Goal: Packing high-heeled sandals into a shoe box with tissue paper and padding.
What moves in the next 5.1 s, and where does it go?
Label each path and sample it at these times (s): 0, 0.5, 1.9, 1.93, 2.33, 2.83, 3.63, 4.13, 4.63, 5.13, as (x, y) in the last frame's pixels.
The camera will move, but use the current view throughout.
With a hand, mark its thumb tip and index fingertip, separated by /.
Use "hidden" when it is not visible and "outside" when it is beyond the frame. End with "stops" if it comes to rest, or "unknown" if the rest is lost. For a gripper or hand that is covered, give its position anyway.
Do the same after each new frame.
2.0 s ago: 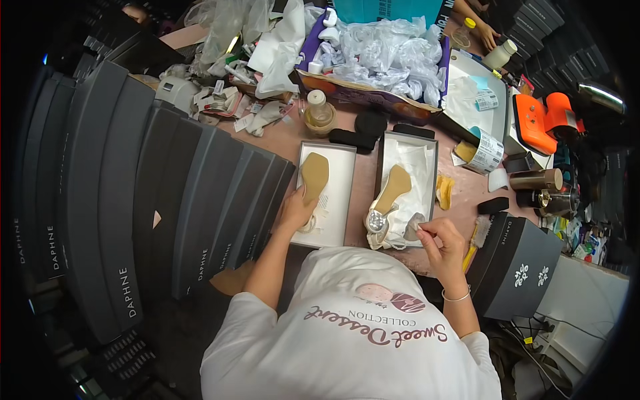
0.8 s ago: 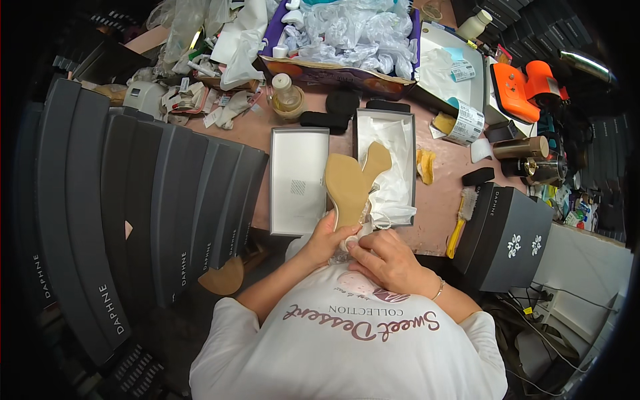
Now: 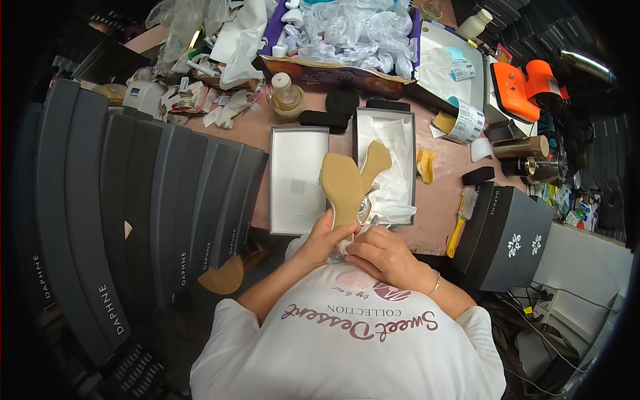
cream high-heeled sandal with ribbon ties: (343, 202) (345, 200) (348, 208) (347, 206) (349, 206) (304, 181) (308, 189) (303, 183) stops
small grey-white wiping cloth: (346, 246) (352, 249) (362, 210) (362, 222) (366, 196) hidden hidden hidden hidden hidden
left hand: (353, 225)/(354, 212) (355, 225)/(355, 211) (356, 249)/(361, 238) (355, 247)/(360, 237) (357, 247)/(360, 239) (308, 189)/(304, 176) (299, 225)/(301, 222) (297, 215)/(289, 198) (291, 221)/(290, 214) (284, 217)/(284, 213)
right hand: (354, 260)/(354, 250) (360, 262)/(358, 252) (373, 227)/(366, 215) (374, 228)/(367, 217) (378, 203)/(374, 195) (375, 189)/(373, 171) (313, 228)/(314, 220) (337, 238)/(338, 228) (301, 204)/(293, 195) (292, 220)/(292, 208)

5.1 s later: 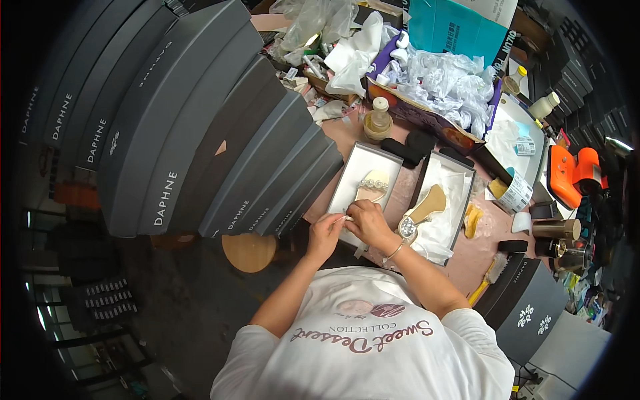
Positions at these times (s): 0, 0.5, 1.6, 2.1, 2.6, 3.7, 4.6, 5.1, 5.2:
cream high-heeled sandal with ribbon ties: (368, 196) (367, 196) (366, 199) (366, 201) (367, 200) (363, 211) (365, 208) (363, 213) (363, 213)
left hand: (340, 219)/(340, 216) (338, 224)/(338, 221) (351, 225)/(348, 215) (356, 219)/(359, 215) (357, 221)/(358, 217) (361, 224)/(365, 223) (354, 228)/(351, 219) (337, 254)/(341, 250) (334, 259)/(338, 259)
right hand: (346, 224)/(350, 214) (349, 225)/(350, 214) (367, 219)/(366, 215) (372, 227)/(370, 221) (364, 223)/(362, 212) (367, 208)/(363, 195) (369, 236)/(371, 239) (373, 260)/(370, 260) (375, 267)/(372, 268)

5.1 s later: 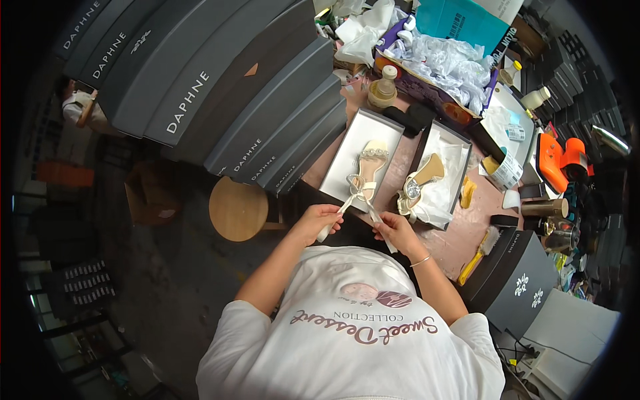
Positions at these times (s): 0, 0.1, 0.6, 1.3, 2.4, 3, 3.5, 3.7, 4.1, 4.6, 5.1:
left hand: (340, 214)/(343, 211) (337, 219)/(340, 220) (326, 263)/(328, 257) (353, 209)/(361, 215) (340, 203)/(344, 205) (351, 204)/(352, 209) (354, 200)/(356, 201) (349, 198)/(349, 199) (343, 207)/(347, 196) (346, 206)/(346, 207) (364, 193)/(368, 190)
right hand: (376, 222)/(372, 222) (377, 229)/(374, 231) (354, 253)/(357, 245) (340, 252)/(333, 260) (343, 212)/(347, 211) (413, 225)/(424, 215) (371, 207)/(378, 206) (387, 211)/(393, 211) (372, 206)/(372, 203) (375, 219)/(377, 216) (375, 200)/(376, 194)

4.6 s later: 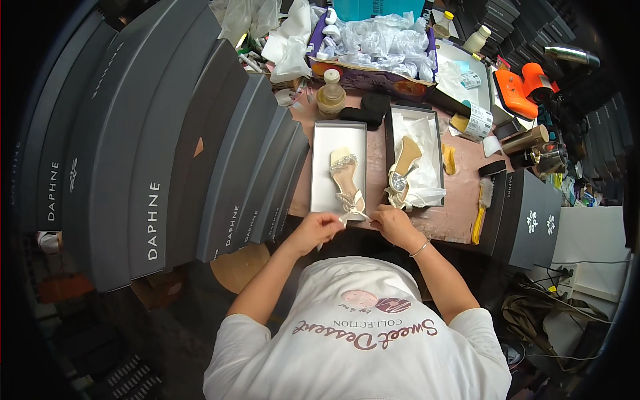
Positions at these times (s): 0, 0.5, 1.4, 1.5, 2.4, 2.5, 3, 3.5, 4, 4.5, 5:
left hand: (341, 226)/(342, 226) (353, 206)/(355, 200) (356, 210)/(358, 199) (354, 210)/(357, 198) (356, 213)/(355, 207) (354, 209)/(354, 204) (356, 214)/(358, 207) (356, 209)/(355, 203) (350, 205)/(349, 197) (347, 213)/(353, 200) (354, 216)/(358, 206)
right hand: (373, 224)/(374, 220) (366, 210)/(365, 204) (360, 204)/(361, 197) (361, 205)/(362, 201) (376, 208)/(378, 213) (374, 213)/(375, 214) (373, 221)/(367, 218) (384, 226)/(387, 222) (361, 217)/(362, 215) (362, 223)/(363, 217) (360, 216)/(360, 215)

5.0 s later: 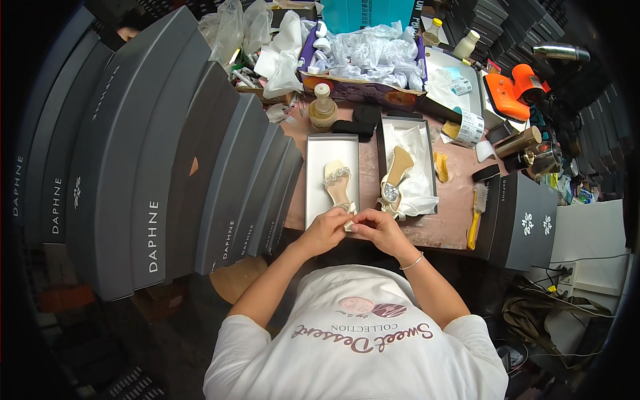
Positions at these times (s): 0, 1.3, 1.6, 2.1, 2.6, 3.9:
left hand: (348, 228)/(352, 217) (342, 217)/(348, 211) (342, 215)/(348, 211) (345, 220)/(347, 207) (346, 217)/(346, 207) (336, 218)/(331, 202)
right hand: (354, 227)/(354, 226) (349, 221)/(352, 220) (348, 222)/(350, 221) (351, 219)/(347, 202) (355, 211)/(349, 209) (374, 205)/(375, 201)

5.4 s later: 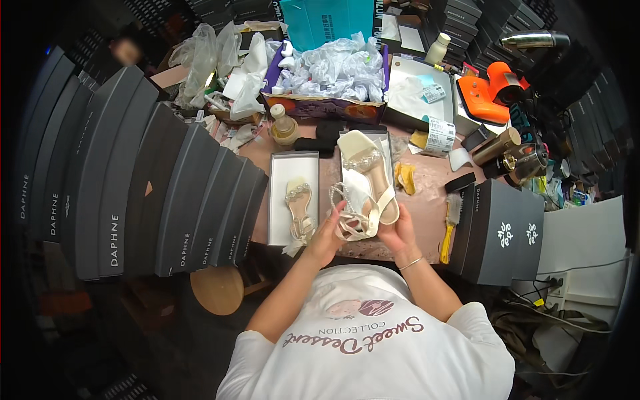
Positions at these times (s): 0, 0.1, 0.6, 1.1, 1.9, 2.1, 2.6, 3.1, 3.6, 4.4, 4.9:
cream high-heeled sandal with ribbon ties: (367, 183) (361, 190) (362, 198) (363, 195) (360, 198) (362, 197) (361, 195) (362, 192) (361, 195) stops
left hand: (337, 214)/(346, 208) (350, 217)/(356, 214) (353, 229)/(360, 229) (358, 222)/(350, 237) (343, 236)/(341, 247) (334, 240)/(335, 253) (364, 232)/(361, 222) (370, 220)/(368, 221) (371, 227)/(366, 222) (366, 239)/(361, 235) (361, 223)/(361, 223)
right hand: (395, 199)/(379, 191) (386, 206)/(371, 200) (380, 226)/(379, 216) (399, 237)/(402, 235) (361, 227)/(356, 218) (377, 216)/(375, 215) (370, 221)/(364, 216) (378, 217)/(374, 208) (376, 219)/(374, 215) (373, 231)/(371, 229) (374, 227)/(376, 220)

